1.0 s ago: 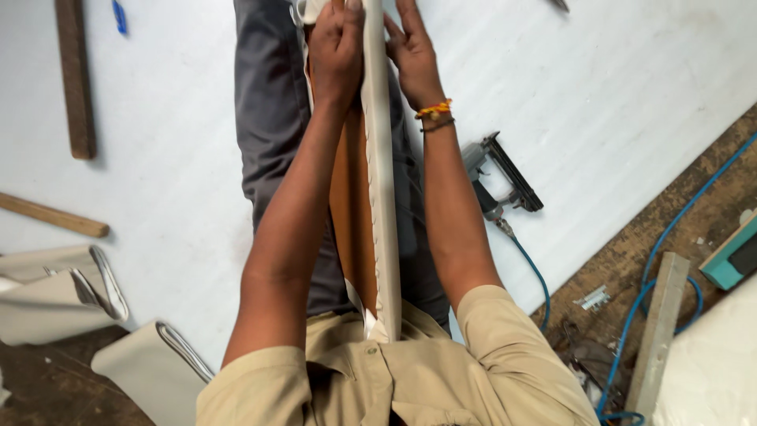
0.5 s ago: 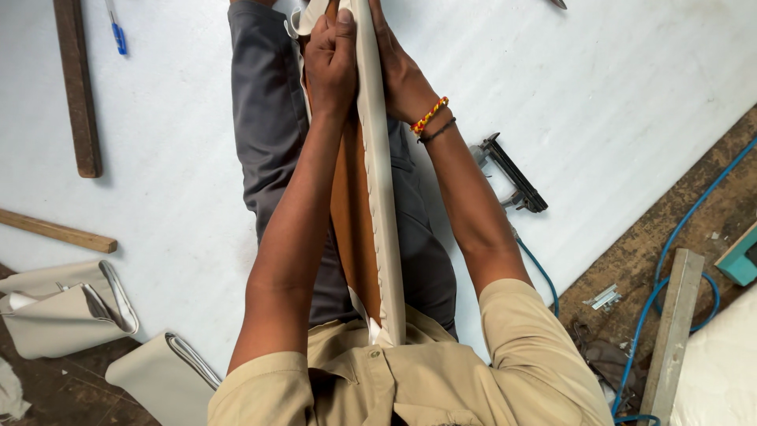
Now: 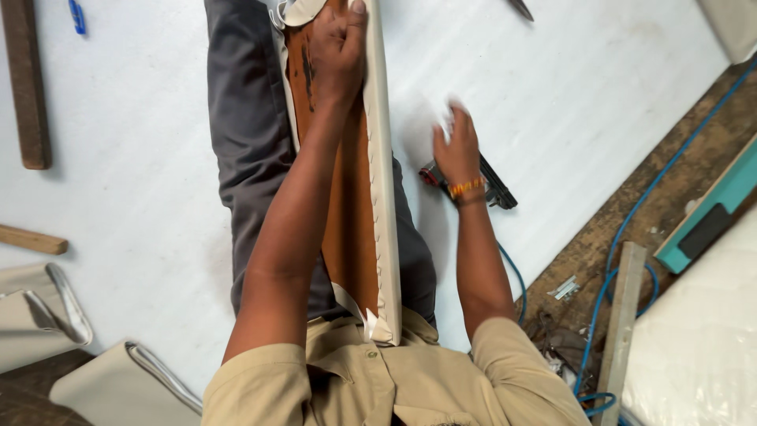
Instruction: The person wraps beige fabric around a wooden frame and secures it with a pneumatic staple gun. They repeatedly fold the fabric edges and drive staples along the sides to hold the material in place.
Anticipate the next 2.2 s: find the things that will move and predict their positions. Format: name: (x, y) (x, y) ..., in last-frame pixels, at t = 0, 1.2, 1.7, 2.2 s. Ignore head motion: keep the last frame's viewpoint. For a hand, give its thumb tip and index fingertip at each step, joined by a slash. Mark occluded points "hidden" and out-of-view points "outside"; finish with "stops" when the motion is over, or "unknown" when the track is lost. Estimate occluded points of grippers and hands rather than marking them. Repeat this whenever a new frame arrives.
wooden panel wrapped in beige fabric: (358, 166) (376, 163) (369, 165) (340, 162)
pneumatic staple gun: (483, 181) (376, 7) (429, 19) (471, 178)
left hand: (360, 9)/(350, 54) (403, 4)/(409, 29) outside/(385, 37) (347, 30)/(339, 74)
right hand: (436, 125)/(453, 98) (457, 21)/outside (482, 50)/outside (458, 200)/(468, 183)

